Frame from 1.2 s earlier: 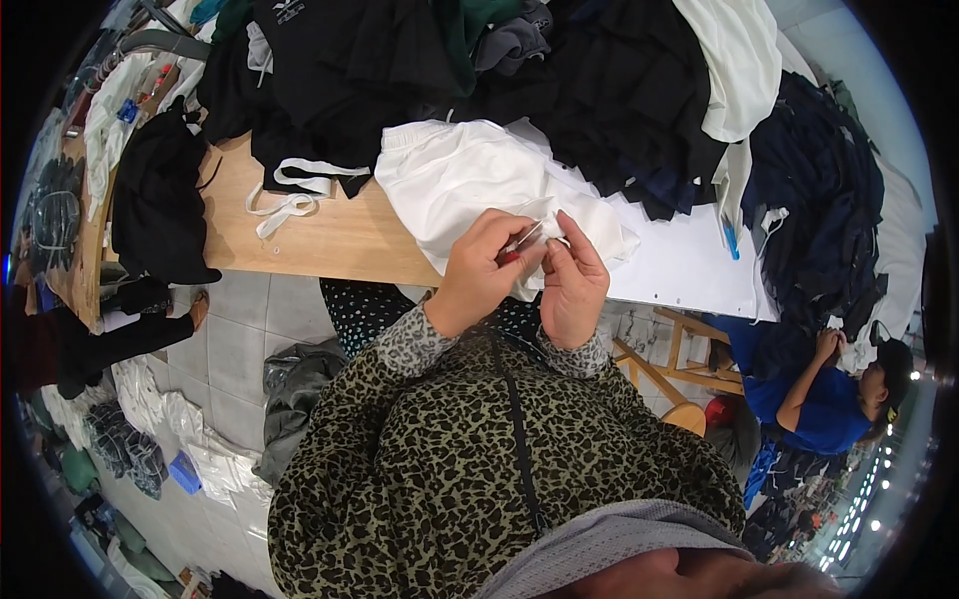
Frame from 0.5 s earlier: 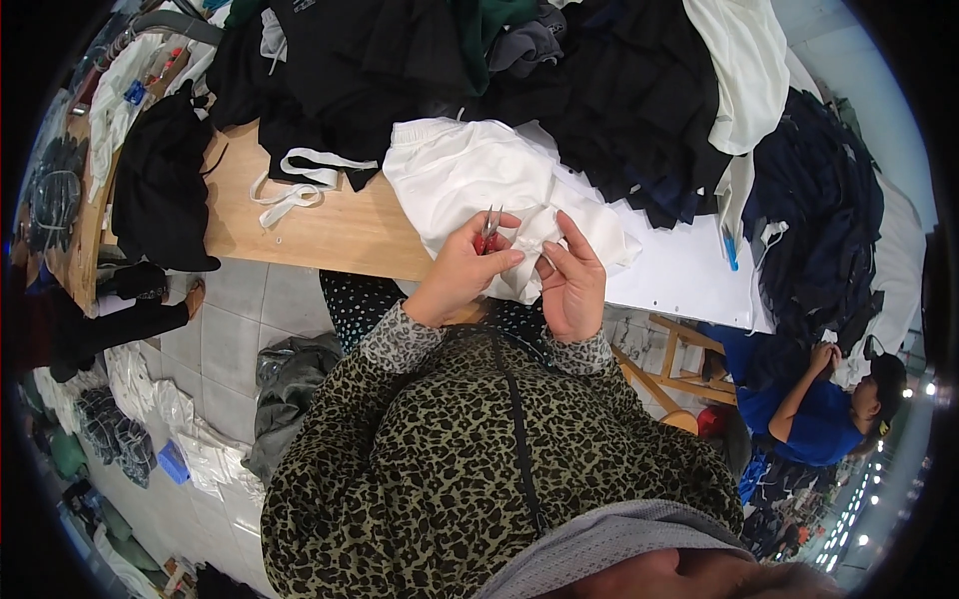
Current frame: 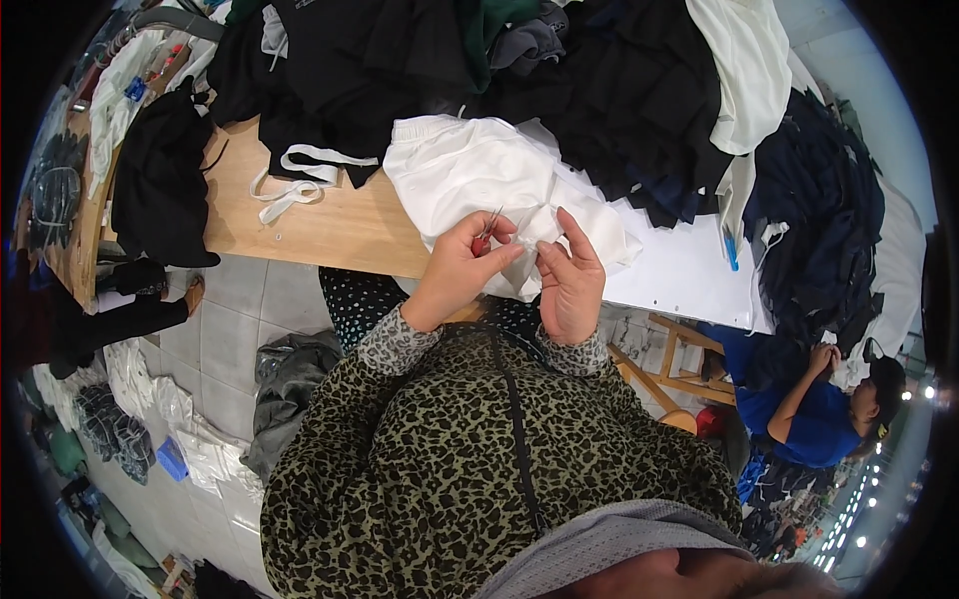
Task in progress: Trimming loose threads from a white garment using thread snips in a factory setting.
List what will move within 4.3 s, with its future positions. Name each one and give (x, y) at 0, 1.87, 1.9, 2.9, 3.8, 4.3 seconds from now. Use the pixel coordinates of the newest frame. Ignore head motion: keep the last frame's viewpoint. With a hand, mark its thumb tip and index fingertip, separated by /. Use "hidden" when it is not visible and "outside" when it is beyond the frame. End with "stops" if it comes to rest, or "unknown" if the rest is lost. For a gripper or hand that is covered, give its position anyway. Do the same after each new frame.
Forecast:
white shorts: (502, 190) (508, 206) (508, 206) (510, 209) (471, 213) (483, 207)
red-handled thread snips: (485, 235) (450, 310) (450, 311) (441, 302) (311, 252) hidden
left hand: (518, 251)/(511, 234) (456, 293)/(475, 274) (456, 292)/(474, 273) (444, 278)/(461, 267) (335, 238)/(338, 235) (488, 269)/(492, 258)
right hand: (545, 246)/(557, 211) (575, 267)/(593, 227) (575, 268)/(592, 228) (579, 266)/(640, 234) (572, 247)/(587, 223) (574, 287)/(563, 268)

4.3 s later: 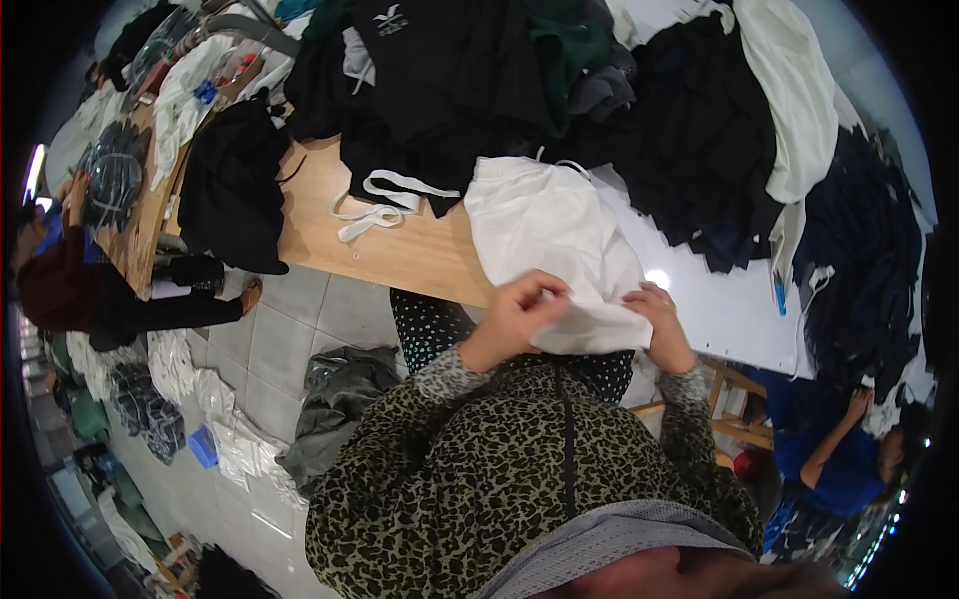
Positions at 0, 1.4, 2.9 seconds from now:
left hand: (561, 306)/(564, 295) (476, 300)/(474, 289) (416, 260)/(414, 263)
right hand: (634, 327)/(626, 309) (627, 323)/(629, 304) (658, 304)/(657, 292)

